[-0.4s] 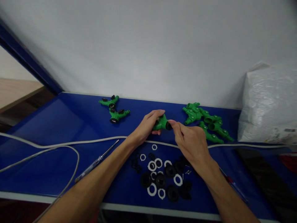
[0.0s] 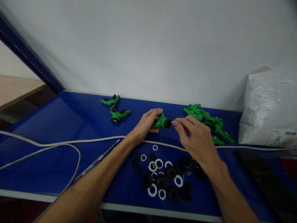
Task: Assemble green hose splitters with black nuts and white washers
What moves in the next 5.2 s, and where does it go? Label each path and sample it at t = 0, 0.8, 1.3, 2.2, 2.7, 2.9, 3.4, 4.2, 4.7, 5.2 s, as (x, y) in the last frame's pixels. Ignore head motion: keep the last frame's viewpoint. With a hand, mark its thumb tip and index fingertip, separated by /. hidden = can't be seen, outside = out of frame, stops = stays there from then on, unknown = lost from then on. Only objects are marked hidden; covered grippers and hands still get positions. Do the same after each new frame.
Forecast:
right hand: (171, 124)/(171, 122) (165, 128)/(171, 131) (164, 128)/(171, 133) (164, 127)/(172, 132) (164, 125)/(172, 135) (162, 129)/(169, 131) (164, 127)/(167, 127) (163, 127)/(168, 132) stops

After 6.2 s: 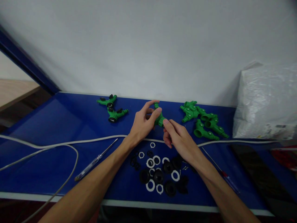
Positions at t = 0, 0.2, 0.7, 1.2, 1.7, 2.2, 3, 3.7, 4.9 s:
green Y hose splitter: (159, 117) (158, 117) (158, 117) (158, 119) (158, 117) (158, 116) (158, 118) (149, 114) (156, 120)
black threaded nut: (165, 121) (166, 121) (165, 122) (165, 123) (165, 122) (166, 122) (166, 122) (155, 112) (162, 122)
small white washer: (152, 145) (152, 145) (152, 145) (152, 145) (152, 145) (152, 145) (152, 145) (154, 145) (165, 120)
left hand: (161, 109)/(161, 102) (160, 107)/(161, 105) (159, 108)/(160, 104) (160, 108)/(162, 106) (159, 108)/(161, 106) (159, 107)/(161, 105) (160, 108)/(161, 104) (149, 102)/(155, 105) (159, 109)/(163, 112)
right hand: (163, 120)/(164, 133) (161, 122)/(165, 129) (160, 123)/(166, 133) (159, 125)/(165, 131) (159, 124)/(165, 130) (160, 123)/(166, 132) (160, 123)/(166, 133) (155, 145)/(149, 147) (166, 121)/(168, 122)

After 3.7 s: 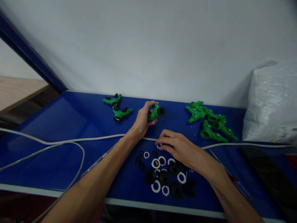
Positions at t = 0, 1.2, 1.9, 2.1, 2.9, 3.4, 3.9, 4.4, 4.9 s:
green Y hose splitter: (155, 113) (162, 120) (162, 121) (162, 121) (173, 109) (175, 110) (173, 109) (174, 109) (172, 107)
black threaded nut: (161, 111) (168, 121) (167, 122) (168, 122) (175, 117) (176, 117) (174, 117) (174, 117) (172, 115)
small white washer: (159, 145) (172, 120) (169, 123) (170, 123) (176, 117) (176, 117) (174, 117) (175, 118) (173, 116)
left hand: (155, 101)/(160, 104) (165, 108)/(169, 112) (167, 109)/(170, 115) (166, 108)/(172, 111) (167, 108)/(171, 105) (174, 118)/(175, 104) (173, 120)/(174, 104) (174, 120)/(174, 104) (172, 118)/(172, 102)
right hand: (160, 145)/(154, 147) (173, 121)/(175, 122) (171, 122)/(170, 125) (169, 122)/(177, 118) (175, 116)/(171, 109) (174, 117)/(173, 106) (172, 119)/(173, 106) (173, 119)/(174, 106) (171, 122)/(174, 103)

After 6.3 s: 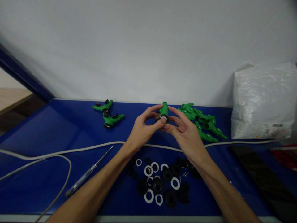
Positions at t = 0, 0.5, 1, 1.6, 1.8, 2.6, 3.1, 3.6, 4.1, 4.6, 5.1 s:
left hand: (166, 120)/(164, 106) (166, 119)/(164, 106) (167, 119)/(168, 110) (167, 118)/(169, 111) (165, 117)/(168, 109) (160, 115)/(169, 111) (164, 118)/(171, 114) (165, 121)/(169, 111) stops

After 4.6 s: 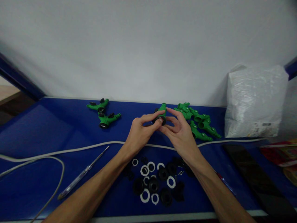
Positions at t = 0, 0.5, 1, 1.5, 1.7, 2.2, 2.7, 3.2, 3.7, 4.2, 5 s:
green Y hose splitter: (162, 111) (162, 111) (160, 113) (160, 117) (160, 118) (157, 118) (157, 114) (157, 119) (156, 124) (157, 123) (158, 118)
black threaded nut: (161, 120) (161, 119) (163, 119) (163, 122) (163, 123) (159, 127) (166, 114) (166, 120) (160, 124) (161, 123) hidden
small white washer: (161, 120) (161, 119) (163, 118) hidden hidden hidden (166, 114) (165, 120) (160, 124) (162, 123) hidden
left hand: (163, 120)/(165, 112) (161, 119)/(164, 111) (159, 113)/(154, 103) (161, 115)/(164, 114) (162, 115)/(165, 115) (159, 115)/(160, 110) (155, 113)/(154, 109) (161, 120)/(163, 116) (160, 124)/(166, 124) (163, 123)/(168, 122) (158, 114)/(160, 116)
right hand: (157, 126)/(165, 110) (157, 125)/(166, 109) (161, 120)/(162, 106) (160, 121)/(158, 110) (160, 122)/(157, 112) (156, 128)/(156, 111) (164, 119)/(164, 108) (160, 124)/(160, 114) (161, 127)/(153, 119) (162, 126)/(154, 117) (161, 118)/(162, 126)

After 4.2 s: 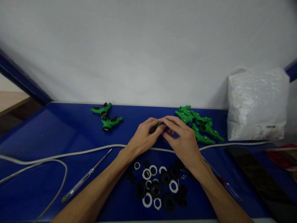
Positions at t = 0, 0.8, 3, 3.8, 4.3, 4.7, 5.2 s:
green Y hose splitter: (159, 126) (159, 121) (105, 122) stops
green Y hose splitter: (202, 138) (202, 138) (202, 138) (174, 130) (155, 128) stops
small black valve knob: hidden hidden hidden hidden hidden (178, 158) (172, 122)
left hand: (165, 125)/(169, 125) (159, 117)/(161, 119) (152, 128)/(154, 126) (181, 130)/(179, 123) (161, 127)/(161, 125) (160, 126)/(158, 121) (162, 126)/(161, 125)
right hand: (164, 129)/(155, 120) (162, 121)/(163, 129) outside (171, 132)/(170, 119) (184, 167)/(175, 159) (179, 159)/(172, 157) (171, 123)/(175, 120)

